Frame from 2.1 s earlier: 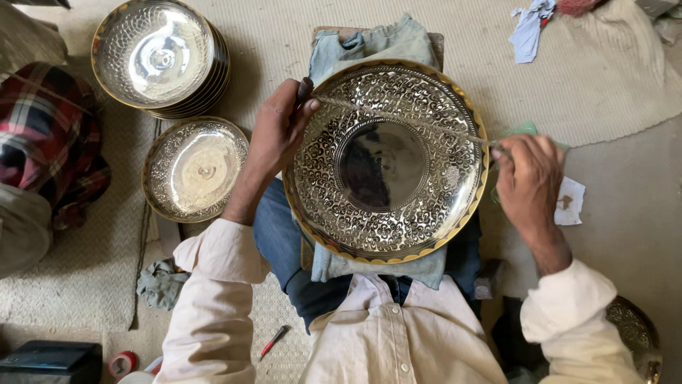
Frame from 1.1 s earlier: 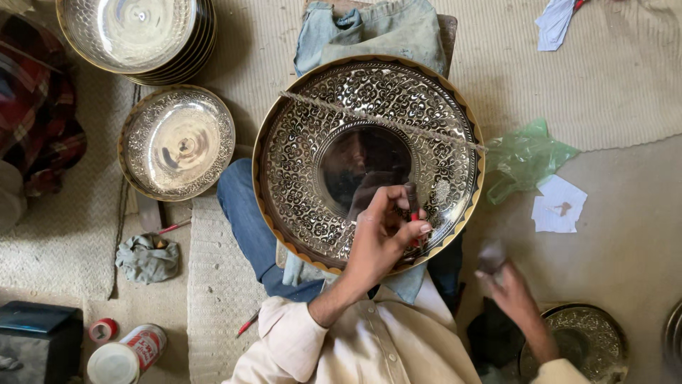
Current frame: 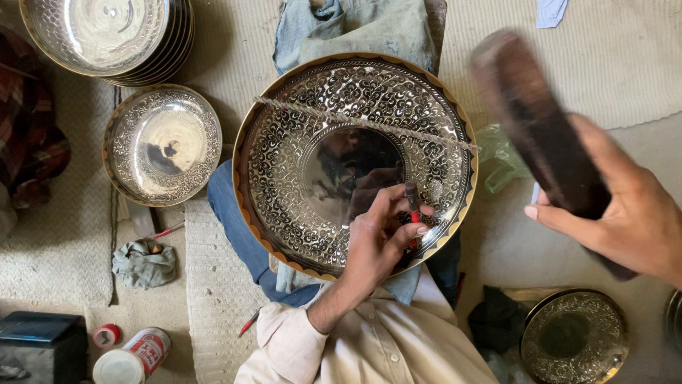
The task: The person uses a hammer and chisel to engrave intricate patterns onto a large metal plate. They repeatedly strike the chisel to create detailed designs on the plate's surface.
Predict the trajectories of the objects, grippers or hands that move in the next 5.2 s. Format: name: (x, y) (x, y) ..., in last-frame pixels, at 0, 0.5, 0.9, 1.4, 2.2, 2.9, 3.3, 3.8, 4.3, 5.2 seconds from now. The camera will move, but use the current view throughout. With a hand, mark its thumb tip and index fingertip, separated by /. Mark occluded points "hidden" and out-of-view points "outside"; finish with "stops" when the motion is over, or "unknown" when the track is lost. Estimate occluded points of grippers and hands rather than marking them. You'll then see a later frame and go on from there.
small metal chisel with red band: (415, 214) (417, 214) (418, 216) (421, 218) (421, 221) (421, 222) (423, 224) (424, 225) (422, 229) (420, 232)
dark wooden bar mallet: (552, 151) (503, 171) (504, 176) (522, 161) (495, 196) (510, 180) (499, 193) (517, 182) (488, 214) (486, 218)
left hand: (424, 226)/(410, 189) (426, 228)/(410, 194) (426, 228)/(415, 190) (426, 228)/(414, 185) (423, 231)/(420, 186) (422, 234)/(423, 193) (424, 238)/(423, 198) (425, 239)/(427, 200) (421, 240)/(425, 204) (419, 244)/(426, 205)
right hand: (535, 217)/(538, 125) (558, 216)/(501, 147) (569, 212)/(512, 153) (553, 208)/(520, 145) (559, 231)/(502, 172) (546, 236)/(519, 158) (545, 238)/(515, 170) (537, 247)/(515, 172) (536, 253)/(518, 181) (533, 256)/(506, 193)

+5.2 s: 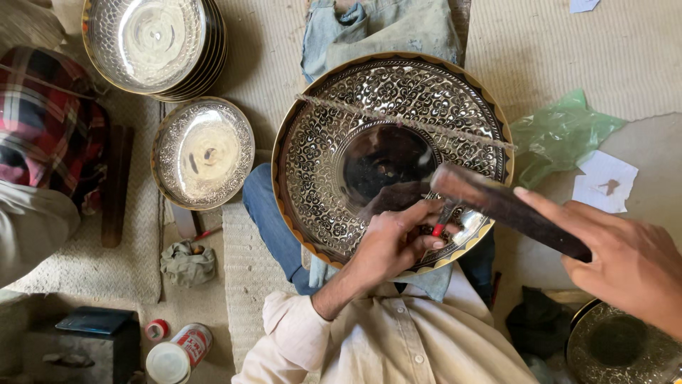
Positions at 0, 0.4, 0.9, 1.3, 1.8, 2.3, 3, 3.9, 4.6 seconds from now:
small metal chisel with red band: (439, 228) (436, 230) (434, 229) (431, 229) (426, 229) (428, 231) (425, 231) stops
dark wooden bar mallet: (515, 213) (510, 213) (513, 206) (502, 210) (515, 198) (498, 215) (494, 215) (490, 223) (489, 225)
left hand: (438, 241)/(445, 201) (432, 240)/(443, 204) (431, 242)/(441, 208) (429, 242)/(438, 207) (422, 241)/(430, 211) (424, 244)/(434, 199) (416, 244)/(434, 201) (418, 245)/(434, 208) (416, 247)/(434, 207)
right hand: (569, 253)/(535, 187) (553, 247)/(550, 169) (551, 255)/(530, 182) (550, 255)/(521, 186) (541, 256)/(528, 178) (537, 252)/(523, 179) (538, 261)/(515, 187) (528, 269)/(512, 197) (525, 270)/(510, 196)

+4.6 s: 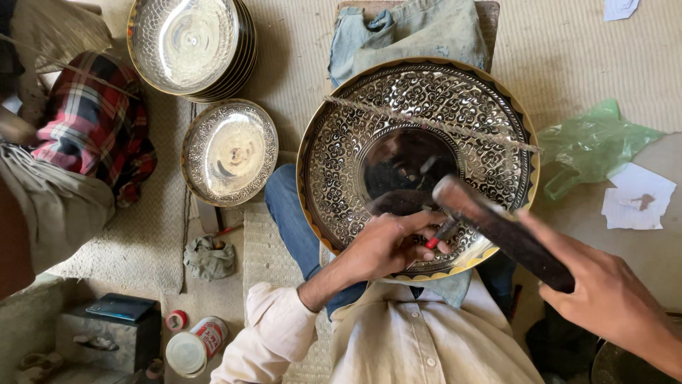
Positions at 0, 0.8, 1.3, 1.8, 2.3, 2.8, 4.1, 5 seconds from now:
small metal chisel with red band: (434, 241) (432, 242) (432, 243) (428, 244) (424, 244) (423, 241) (420, 242) (416, 243)
dark wooden bar mallet: (507, 236) (548, 234) (528, 228) (496, 248) (504, 242) (526, 248) (509, 258) (522, 251)
left hand: (428, 253)/(447, 214) (424, 255)/(448, 218) (418, 256)/(444, 224) (417, 253)/(444, 223) (416, 253)/(440, 228) (415, 252)/(438, 223) (411, 252)/(438, 223) (413, 262)/(441, 227)
right hand: (545, 285)/(531, 207) (532, 286)/(545, 204) (528, 287)/(544, 208) (525, 297)/(532, 219) (520, 297)/(527, 215) (519, 296)/(533, 219) (507, 305)/(526, 232) (498, 305)/(525, 237)

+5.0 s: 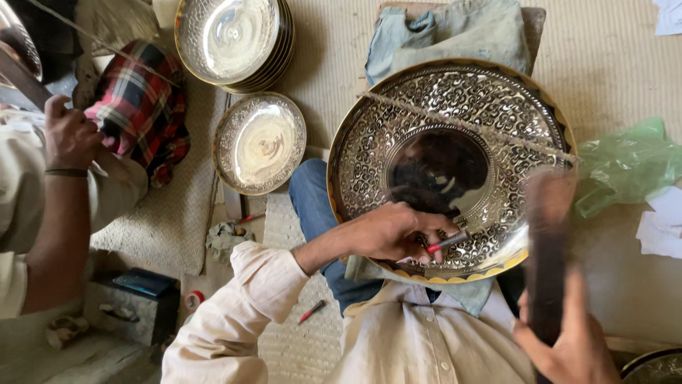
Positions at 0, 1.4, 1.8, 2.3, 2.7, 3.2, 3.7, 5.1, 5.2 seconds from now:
small metal chisel with red band: (435, 247) (431, 246) (430, 250) (427, 248) (427, 249) (424, 249) (421, 243) (416, 241) (416, 241)
dark wooden bar mallet: (547, 269) (540, 268) (521, 279) (535, 272) (508, 280) (522, 277) (532, 272) (519, 276) (490, 279)
left hand: (429, 266)/(462, 234) (425, 263)/(457, 241) (424, 263)/(456, 241) (421, 261)/(452, 243) (420, 264)/(451, 243) (418, 259)/(446, 247) (414, 261)/(442, 248) (408, 259)/(431, 251) (408, 258)/(430, 252)
right hand: (516, 323)/(551, 255) (504, 329)/(528, 267) (499, 330)/(535, 265) (503, 330)/(532, 269) (492, 330)/(524, 266) (492, 330)/(533, 268) (490, 330)/(529, 267) (491, 328)/(531, 270) (480, 331)/(512, 269)

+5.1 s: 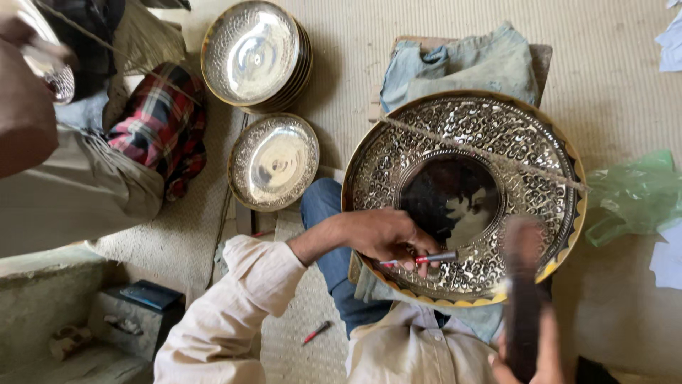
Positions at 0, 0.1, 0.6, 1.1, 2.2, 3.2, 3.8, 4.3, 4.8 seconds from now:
small metal chisel with red band: (423, 259) (422, 260) (418, 262) (440, 214) (459, 235) (458, 234) (453, 235) stops
dark wooden bar mallet: (523, 301) (495, 304) (511, 303) (632, 336) (597, 259) (601, 253) (594, 255) (573, 268) (585, 256)
left hand: (415, 277)/(437, 270) (415, 276)/(437, 271) (408, 273)/(432, 269) (440, 229)/(453, 202) (452, 242)/(480, 215) (454, 243)/(483, 216) (451, 244)/(478, 216) (446, 239)/(478, 215) (439, 240)/(477, 216)
right hand: (495, 354)/(535, 296) (484, 358)/(516, 294) (486, 351)/(520, 290) (532, 309)/(597, 285) (585, 312)/(605, 252) (594, 305)/(615, 239) (591, 303)/(604, 236) (593, 302)/(620, 237) (594, 303)/(611, 235)

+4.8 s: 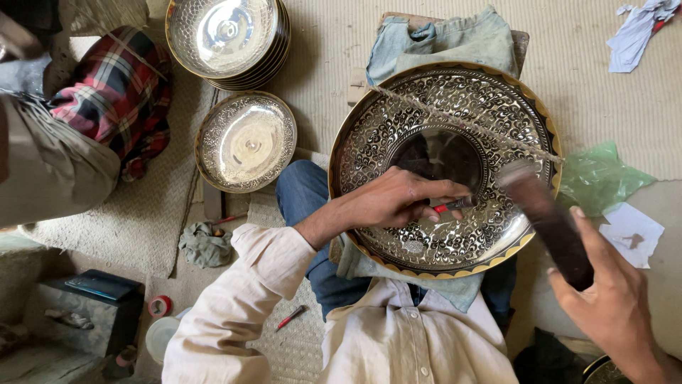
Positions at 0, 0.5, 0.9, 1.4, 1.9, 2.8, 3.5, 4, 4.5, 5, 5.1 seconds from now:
small metal chisel with red band: (442, 208) (441, 208) (441, 209) (438, 209) (435, 208) (434, 205) stops
dark wooden bar mallet: (552, 229) (556, 226) (560, 226) (530, 233) (554, 225) (528, 235) (560, 228) (525, 235) (532, 235) (559, 229) (526, 236)
left hand: (428, 216)/(468, 190) (424, 215)/(469, 191) (421, 213)/(468, 192) (425, 214)/(467, 195) (417, 212)/(464, 195) (419, 213)/(462, 196) (411, 206)/(458, 196) (415, 209)/(457, 195) (411, 206)/(458, 192) (419, 211)/(462, 193) (417, 211)/(459, 195)
right hand: (558, 270)/(575, 208) (549, 266)/(586, 207) (534, 267)/(573, 209) (539, 269)/(556, 215) (537, 268)/(560, 212) (548, 271)/(555, 213) (544, 267)/(577, 211) (547, 267)/(578, 212) (540, 270)/(558, 213) (538, 270)/(567, 215) (543, 268)/(557, 217)

